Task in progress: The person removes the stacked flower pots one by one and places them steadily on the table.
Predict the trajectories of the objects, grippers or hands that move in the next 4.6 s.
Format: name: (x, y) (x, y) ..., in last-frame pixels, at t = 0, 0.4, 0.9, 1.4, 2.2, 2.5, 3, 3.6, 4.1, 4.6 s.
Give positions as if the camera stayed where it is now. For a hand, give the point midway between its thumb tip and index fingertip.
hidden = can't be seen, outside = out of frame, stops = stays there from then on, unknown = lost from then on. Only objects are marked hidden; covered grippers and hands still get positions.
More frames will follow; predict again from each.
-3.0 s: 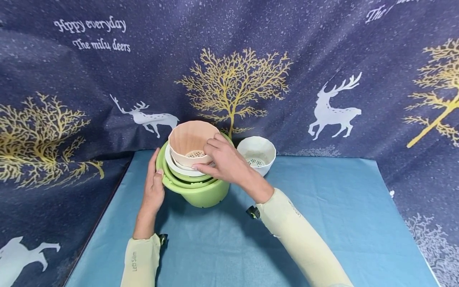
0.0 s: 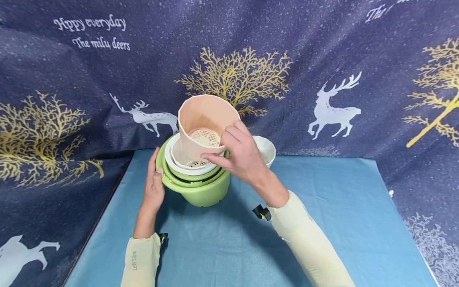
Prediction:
peach ribbed flower pot: (208, 129) (214, 128) (225, 128) (235, 129) (254, 131) (260, 134) (270, 135) (282, 137) (289, 139) (297, 140)
right hand: (213, 154) (220, 156) (227, 156) (235, 160) (253, 162) (259, 164) (265, 162) (276, 163) (283, 164) (291, 164)

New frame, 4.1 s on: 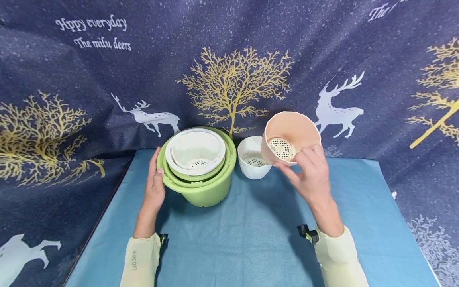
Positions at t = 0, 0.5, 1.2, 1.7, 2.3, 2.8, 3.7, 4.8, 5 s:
peach ribbed flower pot: (290, 140) (299, 140) (305, 142) (307, 144) (305, 148) (302, 151) (300, 154) stops
right hand: (284, 165) (292, 165) (299, 166) (300, 166) (298, 169) (298, 172) (295, 173) stops

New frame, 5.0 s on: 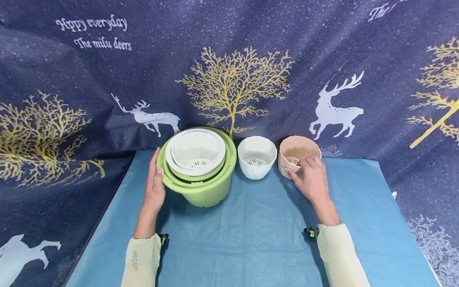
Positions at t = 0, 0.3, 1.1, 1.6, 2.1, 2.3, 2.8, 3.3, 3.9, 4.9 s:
right hand: (294, 171) (292, 169) (291, 164) (287, 160) (279, 160) (273, 158) (264, 158) (255, 158) (239, 160) (217, 166)

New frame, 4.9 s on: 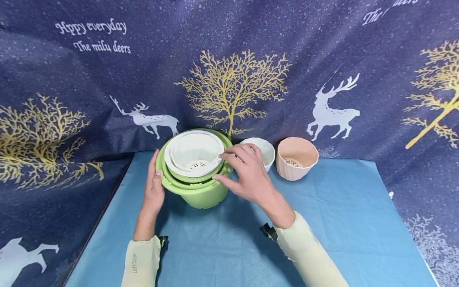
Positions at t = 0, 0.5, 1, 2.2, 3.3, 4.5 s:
right hand: (216, 167) (207, 170) (200, 172) (195, 173) (200, 176) (198, 175)

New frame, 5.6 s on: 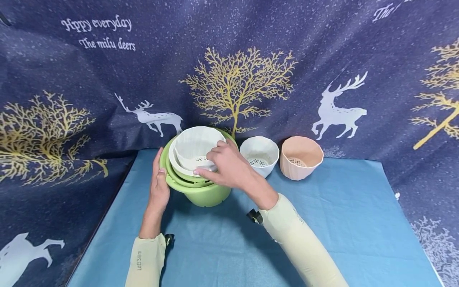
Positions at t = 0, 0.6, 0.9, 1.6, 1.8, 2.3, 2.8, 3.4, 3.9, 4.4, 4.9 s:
white ribbed flower pot: (199, 148) (199, 146) (199, 144) (201, 139) (202, 138) (206, 135) (214, 131) (228, 128) (240, 129) (256, 129) (268, 129)
right hand: (204, 171) (205, 168) (205, 167) (209, 164) (210, 163) (213, 162) (221, 159) (233, 157) (242, 157) (254, 154) (264, 153)

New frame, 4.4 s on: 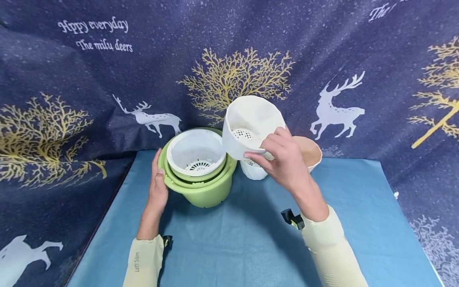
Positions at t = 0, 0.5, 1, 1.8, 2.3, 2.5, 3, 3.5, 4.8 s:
white ribbed flower pot: (253, 129) (265, 130) (277, 130) (296, 132) (306, 134) (311, 133) (323, 132) (334, 134) (359, 141)
right hand: (252, 154) (261, 154) (271, 152) (290, 154) (299, 155) (306, 157) (315, 155) (327, 157) (352, 164)

